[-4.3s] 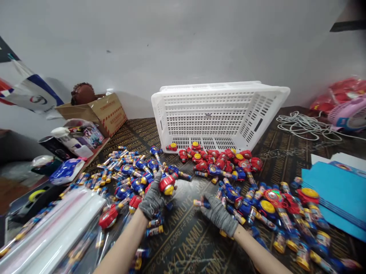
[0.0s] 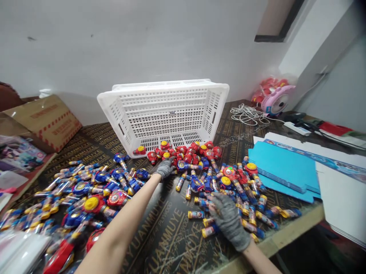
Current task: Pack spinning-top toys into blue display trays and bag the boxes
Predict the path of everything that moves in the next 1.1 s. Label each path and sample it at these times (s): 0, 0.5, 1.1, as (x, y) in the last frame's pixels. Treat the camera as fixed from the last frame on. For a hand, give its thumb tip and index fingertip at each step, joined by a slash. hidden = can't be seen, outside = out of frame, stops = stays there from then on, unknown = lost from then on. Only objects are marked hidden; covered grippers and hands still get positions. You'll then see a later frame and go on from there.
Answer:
red top launcher: (172, 162) (172, 187) (162, 224)
blue and yellow toy handle: hidden (193, 207) (179, 221)
left hand: (174, 166)/(174, 160) (183, 187)/(174, 176) (161, 211)/(165, 220)
right hand: (212, 206)/(208, 197) (194, 211)/(191, 201) (176, 227)/(173, 216)

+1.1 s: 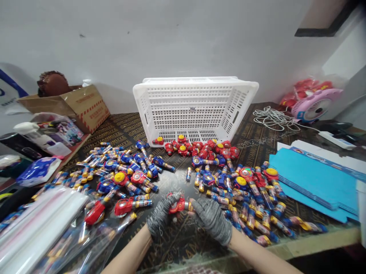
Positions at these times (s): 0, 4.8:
red top launcher: (178, 205) (166, 180)

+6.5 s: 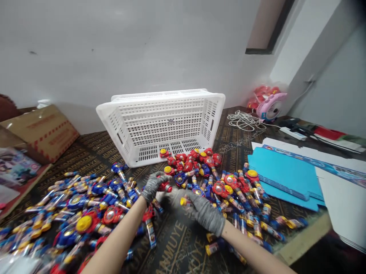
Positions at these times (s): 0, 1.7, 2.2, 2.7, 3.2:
red top launcher: (164, 185) (198, 194) (220, 189) stops
blue and yellow toy handle: hidden (213, 209) (236, 204) stops
blue top launcher: hidden hidden hidden (197, 184) (188, 235)
blue and yellow toy handle: hidden hidden hidden (207, 221) (204, 231)
left hand: (171, 177)/(168, 179) (200, 196)/(195, 184) (213, 175)/(206, 167) (204, 174)/(201, 176) (184, 217)/(189, 221)

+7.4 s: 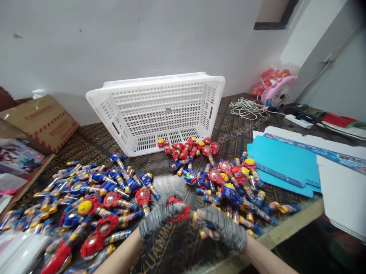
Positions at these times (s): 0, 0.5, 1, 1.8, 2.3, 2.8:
red launcher with yellow cap: (179, 212) (195, 196) stops
blue and yellow toy handle: (200, 218) (214, 199) stops
red launcher with yellow cap: hidden hidden (162, 156) (168, 210) (170, 220) (175, 216)
blue and yellow toy handle: hidden hidden hidden (191, 206) (191, 220) (194, 219)
left hand: (183, 200)/(181, 202) (170, 153)/(172, 147) (166, 160)/(163, 156) (169, 198)/(169, 202) (173, 207)/(172, 212) (180, 202)/(174, 210)
right hand: (200, 208)/(196, 226) (218, 197)/(216, 189) (203, 209)/(197, 209) (193, 210)/(190, 201) (186, 221)/(193, 227) (187, 228)/(188, 218)

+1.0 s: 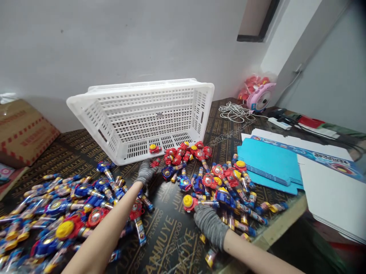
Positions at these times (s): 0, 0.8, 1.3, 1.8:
red launcher with yellow cap: (154, 164) (161, 223) (165, 235) (170, 230)
blue and yellow toy handle: hidden (186, 217) (187, 232) (189, 231)
left hand: (158, 168)/(155, 163) (163, 211)/(162, 214) (168, 220)/(166, 226) (174, 215)/(168, 224)
right hand: (198, 217)/(192, 217) (189, 220)/(185, 210) (182, 234)/(189, 240) (183, 242)/(184, 230)

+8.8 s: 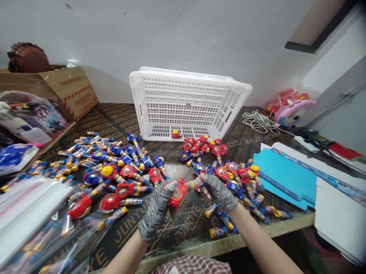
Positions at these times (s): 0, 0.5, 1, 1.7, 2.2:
red launcher with yellow cap: (177, 193) (178, 201) (176, 182) (180, 188) hidden
blue and yellow toy handle: (196, 183) (206, 192) (195, 175) (204, 177) hidden
left hand: (173, 183)/(177, 204) (182, 190)/(181, 197) (177, 175)/(176, 187) (191, 194)/(186, 177) unknown
right hand: (200, 174)/(200, 185) (206, 170)/(199, 175) (203, 167)/(197, 172) (205, 170)/(200, 165) unknown

